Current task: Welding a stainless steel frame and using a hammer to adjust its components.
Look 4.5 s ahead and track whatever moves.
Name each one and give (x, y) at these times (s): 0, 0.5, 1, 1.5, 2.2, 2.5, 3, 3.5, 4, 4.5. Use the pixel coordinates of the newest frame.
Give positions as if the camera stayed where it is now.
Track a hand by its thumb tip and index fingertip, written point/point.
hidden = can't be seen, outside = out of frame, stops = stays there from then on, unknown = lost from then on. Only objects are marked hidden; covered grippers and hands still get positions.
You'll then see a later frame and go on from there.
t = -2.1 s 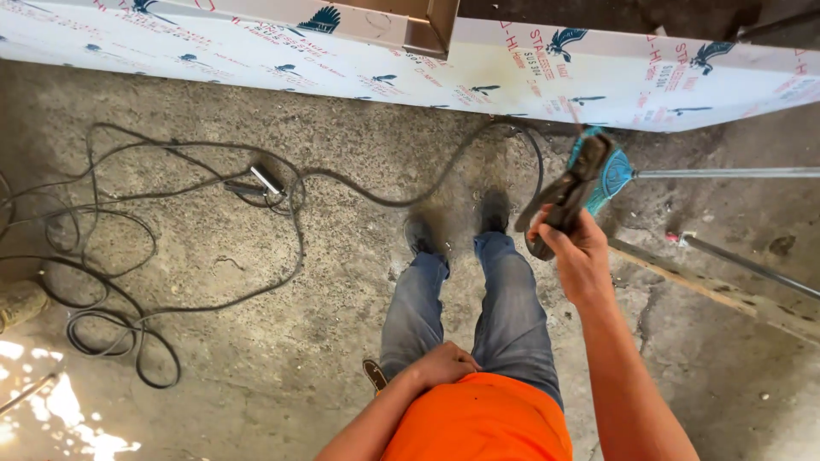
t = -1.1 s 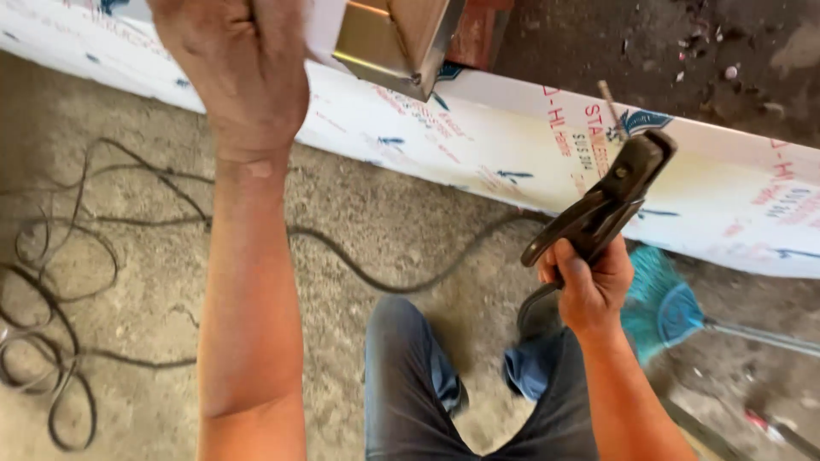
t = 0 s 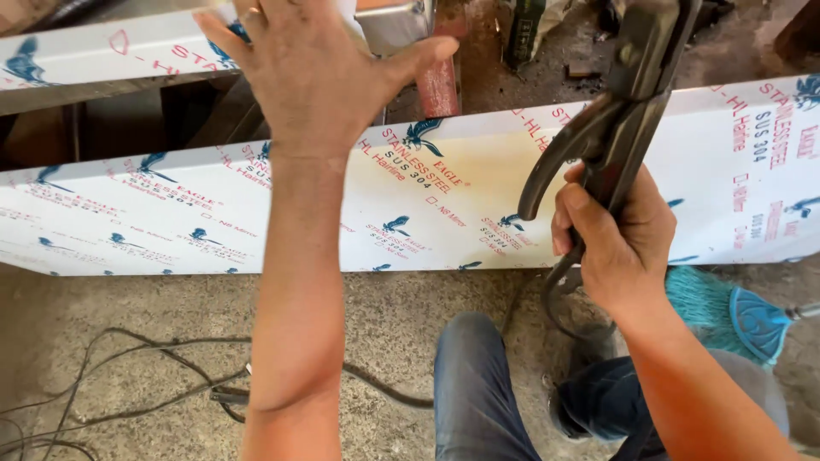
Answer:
black electrode holder with welding rod: (623, 122) (518, 141) (485, 132) (481, 138) (476, 137) (469, 146) (464, 145) stops
left hand: (439, 51)/outside (429, 183)/(329, 7) (431, 202)/(324, 1) (434, 200)/outside (431, 201)/(321, 2) (431, 204)/outside (429, 203)/(315, 1) (428, 202)/(315, 0) (428, 201)/(315, 2) (428, 195)/outside
right hand: (576, 190)/(575, 177) (504, 194)/(505, 176) (479, 174)/(490, 162) (484, 179)/(496, 156) (468, 178)/(483, 160) (463, 184)/(476, 170) (457, 181)/(468, 164) (455, 180)/(466, 163) (454, 179)/(467, 163) (455, 182)/(467, 170)

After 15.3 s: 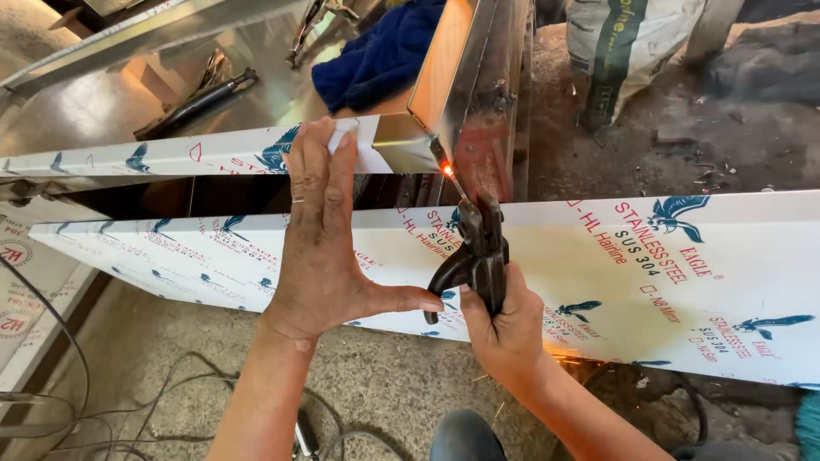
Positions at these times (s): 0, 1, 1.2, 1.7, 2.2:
black electrode holder with welding rod: (482, 257) (481, 255) (480, 253) (507, 252) (576, 239)
stainless steel tray-shaped frame: (252, 83) (252, 83) (252, 83) (252, 83) (218, 161)
left hand: (439, 314)/(347, 142) (441, 310)/(346, 140) (438, 309)/(342, 138) (428, 260)/(342, 140) (341, 97)/(331, 115)
right hand: (469, 286)/(476, 274) (467, 285)/(478, 276) (467, 286)/(478, 277) (483, 278)/(486, 263) (539, 277)/(540, 282)

